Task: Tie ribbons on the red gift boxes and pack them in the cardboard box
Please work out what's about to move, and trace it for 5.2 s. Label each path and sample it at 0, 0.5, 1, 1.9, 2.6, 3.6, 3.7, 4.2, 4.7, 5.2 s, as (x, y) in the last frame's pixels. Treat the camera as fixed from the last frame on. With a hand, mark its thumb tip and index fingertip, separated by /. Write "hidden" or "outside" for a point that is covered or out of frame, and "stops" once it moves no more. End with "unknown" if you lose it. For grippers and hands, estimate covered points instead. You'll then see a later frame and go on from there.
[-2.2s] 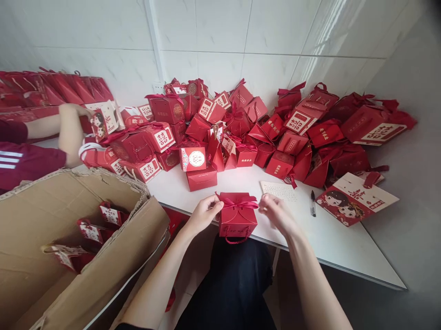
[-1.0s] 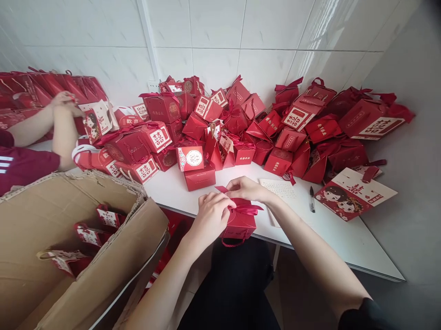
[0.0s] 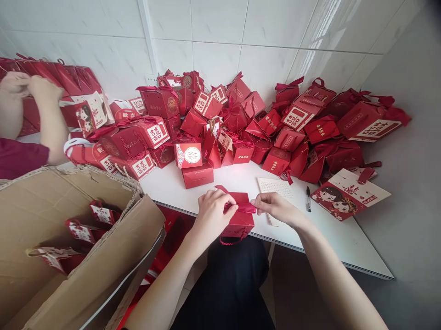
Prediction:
left hand: (235, 205)/(235, 209) (233, 206)/(233, 210) (234, 207)/(233, 211) (233, 206)/(233, 209) (228, 202)/(220, 211) (225, 202)/(213, 210) (224, 202)/(213, 210) (224, 203)/(215, 210) (234, 205)/(234, 207) (233, 206)/(239, 204)
right hand: (252, 199)/(259, 212) (239, 185)/(246, 191) (235, 181)/(242, 185) (225, 173)/(227, 177) (241, 211)/(250, 216) (250, 203)/(252, 201) (250, 203)/(254, 201) (252, 200)/(252, 200) (253, 185)/(254, 182) (232, 188)/(234, 185)

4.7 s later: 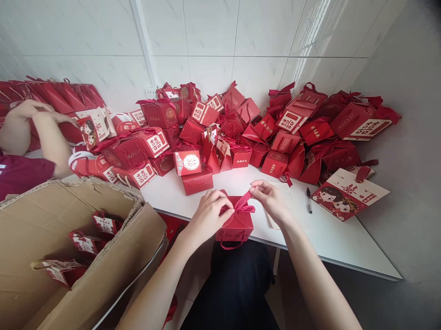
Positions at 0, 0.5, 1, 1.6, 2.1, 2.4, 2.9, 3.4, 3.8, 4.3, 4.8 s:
left hand: (232, 210)/(233, 211) (232, 211)/(238, 208) (232, 212)/(238, 212) (232, 212)/(237, 212) (232, 211)/(237, 212) (232, 212)/(237, 212) (233, 212)/(238, 212) (233, 211)/(237, 214) (233, 211)/(237, 212) (223, 204)/(215, 216) (221, 206)/(212, 216)
right hand: (250, 189)/(251, 186) (231, 193)/(233, 190) (229, 194)/(230, 190) (219, 190)/(226, 194) (235, 178)/(235, 189) (234, 189)/(236, 185) (230, 186)/(231, 181) (228, 185)/(230, 182) (224, 188)/(228, 186) (250, 200)/(262, 219) (248, 204)/(258, 219)

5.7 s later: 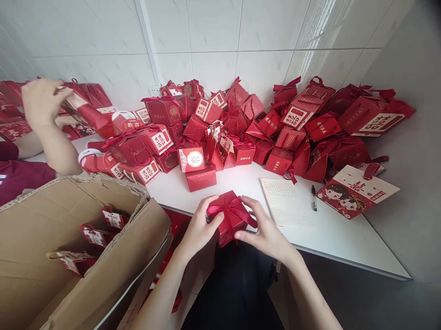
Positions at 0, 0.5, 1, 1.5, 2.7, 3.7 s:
red gift box with ribbon bow and cord handle: (228, 218) (229, 217) (231, 213) (234, 219) (179, 218) outside
left hand: (221, 213)/(220, 198) (212, 198)/(213, 188) (214, 221)/(216, 208) (226, 224)/(226, 227) outside unknown
right hand: (237, 233)/(241, 198) (234, 237)/(242, 189) (237, 229)/(247, 190) (238, 235)/(258, 194) (208, 195)/(182, 205) (184, 227)/(187, 210)

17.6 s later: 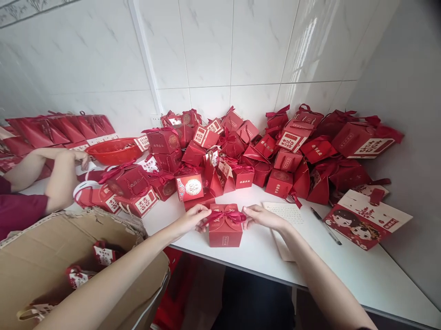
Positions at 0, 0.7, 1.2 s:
left hand: (214, 211)/(207, 215) (214, 226)/(207, 230) (211, 232)/(200, 235)
right hand: (241, 209)/(244, 223) (242, 210)/(246, 218) (248, 206)/(252, 213)

